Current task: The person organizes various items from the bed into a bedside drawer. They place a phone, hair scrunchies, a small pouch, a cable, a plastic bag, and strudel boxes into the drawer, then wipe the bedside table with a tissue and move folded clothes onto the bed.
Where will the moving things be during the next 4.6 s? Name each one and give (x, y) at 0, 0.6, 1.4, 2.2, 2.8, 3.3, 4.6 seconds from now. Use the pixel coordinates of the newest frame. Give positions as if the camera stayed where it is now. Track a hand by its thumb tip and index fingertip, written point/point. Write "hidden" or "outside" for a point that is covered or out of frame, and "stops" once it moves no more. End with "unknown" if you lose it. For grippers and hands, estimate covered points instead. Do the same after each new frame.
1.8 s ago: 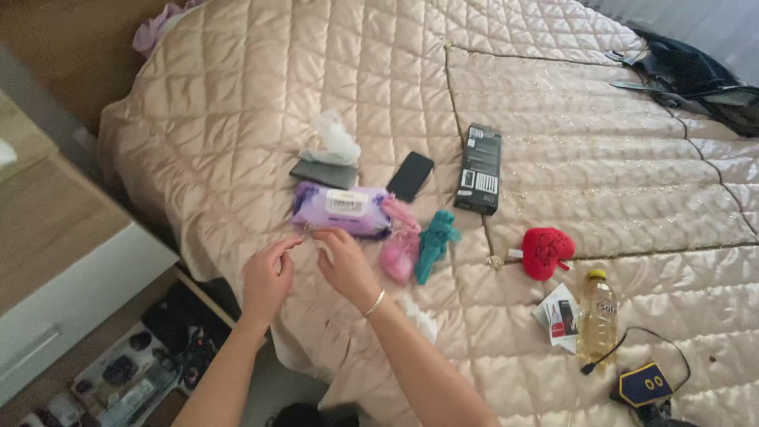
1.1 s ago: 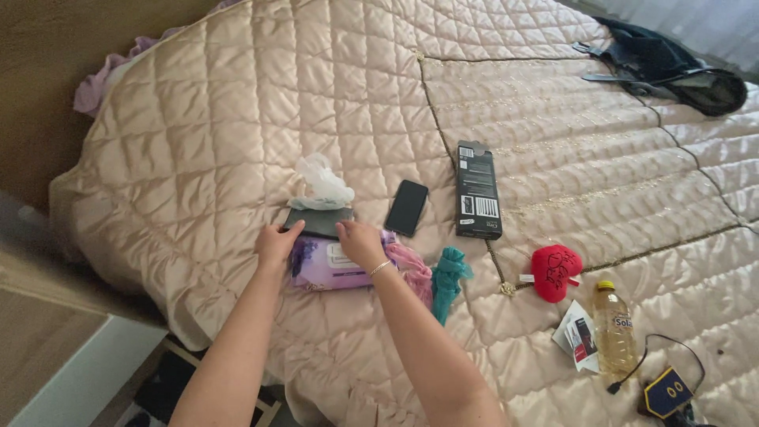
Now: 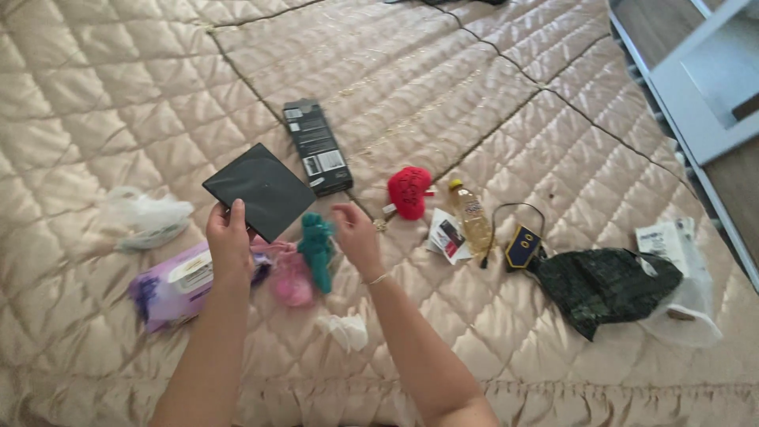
flat dark grey pouch: (259, 191) (300, 202) (277, 271) outside outside outside outside
red plush heart: (408, 191) (403, 189) (334, 239) outside outside outside outside
left hand: (238, 199)/(237, 195) (273, 205)/(274, 205) (238, 271)/(251, 268) outside outside outside outside
right hand: (339, 213)/(333, 207) (406, 188)/(399, 206) (340, 239)/(340, 226) outside outside outside outside

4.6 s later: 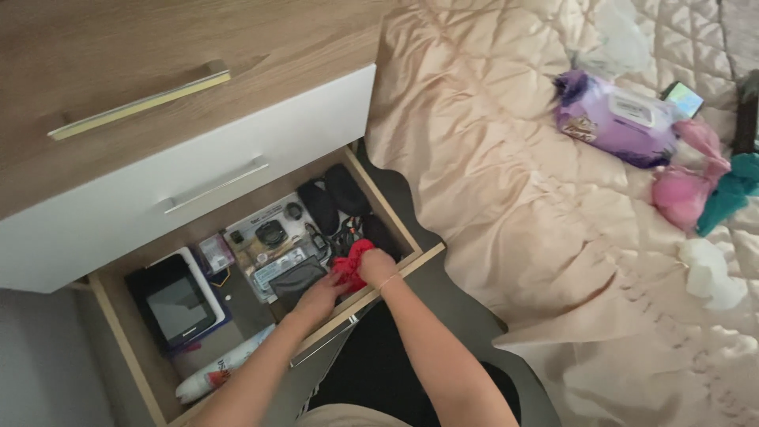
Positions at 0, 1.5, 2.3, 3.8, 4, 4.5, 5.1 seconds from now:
knotted pink bag: (685, 184) (698, 182) (705, 170) (232, 252) (217, 264) (209, 277) (193, 272)
knotted teal bag: (731, 192) (733, 184) outside (261, 223) (239, 234) (236, 250) (232, 252)
left hand: (333, 293)/(352, 284) (682, 218)/(664, 174) (684, 211)/(680, 148) (244, 253)/(230, 244) (224, 270)/(212, 261) (227, 286)/(209, 283) (236, 284)/(218, 263)
right hand: (361, 268)/(367, 265) (715, 181)/(749, 194) (752, 172)/outside (265, 242)/(277, 223) (244, 250)/(258, 230) (249, 263)/(253, 248) (243, 279)/(240, 255)

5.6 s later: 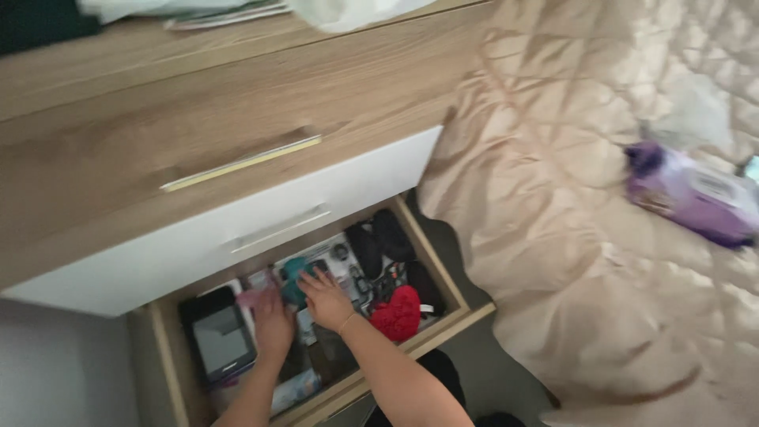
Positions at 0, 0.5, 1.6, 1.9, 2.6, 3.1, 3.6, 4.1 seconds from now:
knotted pink bag: (255, 299) (273, 331) stops
knotted teal bag: (294, 280) (306, 290) stops
left hand: (287, 309)/(274, 282) (372, 276)/(378, 249) outside outside outside outside outside outside
right hand: (309, 299)/(297, 282) (413, 269)/(405, 239) outside outside outside outside outside outside

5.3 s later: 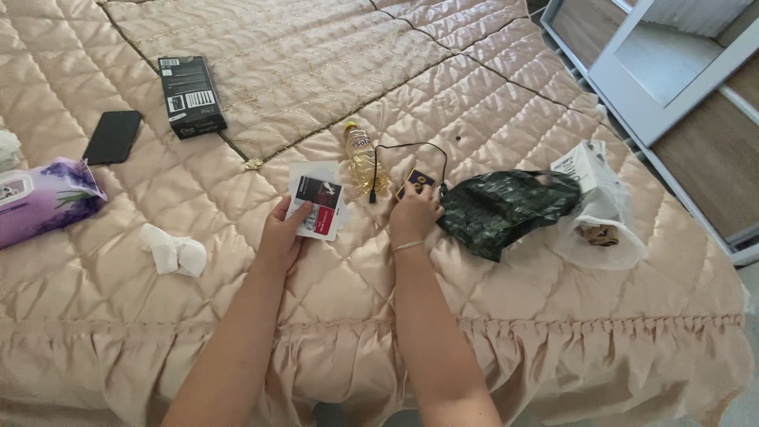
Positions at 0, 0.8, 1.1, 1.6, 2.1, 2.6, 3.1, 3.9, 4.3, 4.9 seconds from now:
stack of cards and papers: (317, 202) (310, 204) (286, 195) (216, 241) outside outside outside outside outside outside
navy epaulette with gold trim: (417, 184) (342, 180) (289, 218) (217, 267) outside outside outside outside outside outside
small black gadget with red tip: hidden (349, 216) (325, 228) (272, 254) outside outside outside hidden hidden outside
left hand: (315, 203)/(309, 194) (300, 204)/(301, 195) (269, 204)/(287, 204) (212, 252)/(216, 242) outside outside outside outside outside outside
right hand: (405, 199)/(405, 185) (347, 191)/(336, 177) (303, 228)/(281, 217) (268, 256)/(255, 253) outside outside outside outside outside outside

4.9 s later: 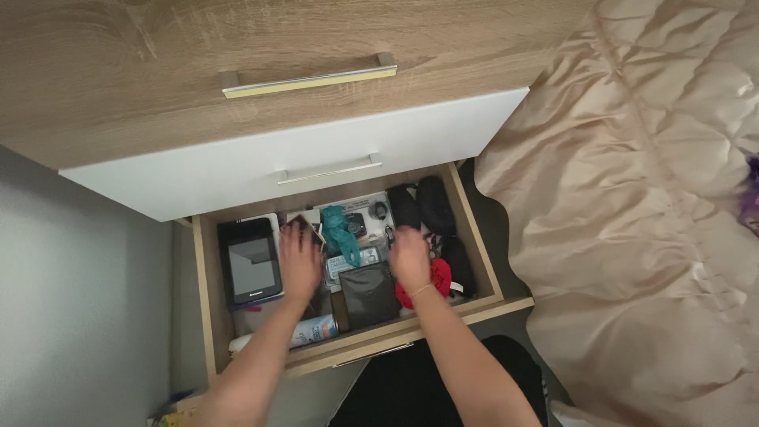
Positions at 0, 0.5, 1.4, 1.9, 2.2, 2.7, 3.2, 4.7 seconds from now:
stack of cards and papers: (304, 230) (299, 230) (308, 251) (308, 251) hidden hidden hidden hidden
navy epaulette with gold trim: (298, 228) (294, 225) (306, 241) (306, 241) (306, 241) hidden hidden hidden
left hand: (317, 246)/(309, 225) (324, 249)/(315, 224) (385, 246)/(387, 217) (606, 268)/(639, 244) outside outside outside outside
right hand: (396, 245)/(396, 237) (351, 287)/(346, 258) (422, 274)/(419, 246) (673, 311)/(697, 278) outside outside outside outside

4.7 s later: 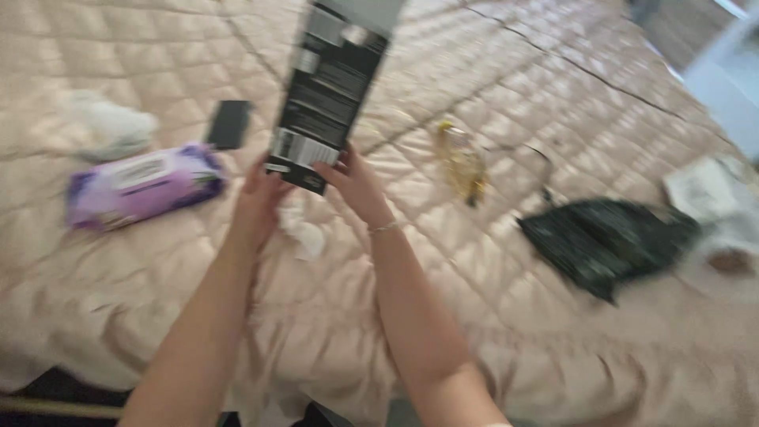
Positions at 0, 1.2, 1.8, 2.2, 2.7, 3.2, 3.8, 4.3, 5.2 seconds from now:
black cardboard box: (326, 95) outside outside outside outside outside outside outside hidden
black plastic bag: (607, 241) (607, 241) (607, 241) (556, 225) (652, 252) (589, 224) stops
short black cable: (516, 147) (516, 147) (516, 147) (516, 147) (505, 149) (495, 152) (381, 139) (446, 176) (184, 367)
left hand: (275, 174)/(269, 151) (426, 226)/(445, 211) (418, 230)/(434, 216) (457, 223)/(482, 203) (460, 216)/(476, 201) (459, 222)/(463, 211) (435, 161)/(445, 152) (398, 233)/(407, 236) (179, 373)/(193, 408)
right hand: (313, 167)/(331, 137) outside outside (481, 264)/(482, 221) (564, 245)/(585, 235) (528, 195)/(545, 192) (510, 152)/(499, 142) (534, 140)/(504, 133) (158, 398)/(147, 398)

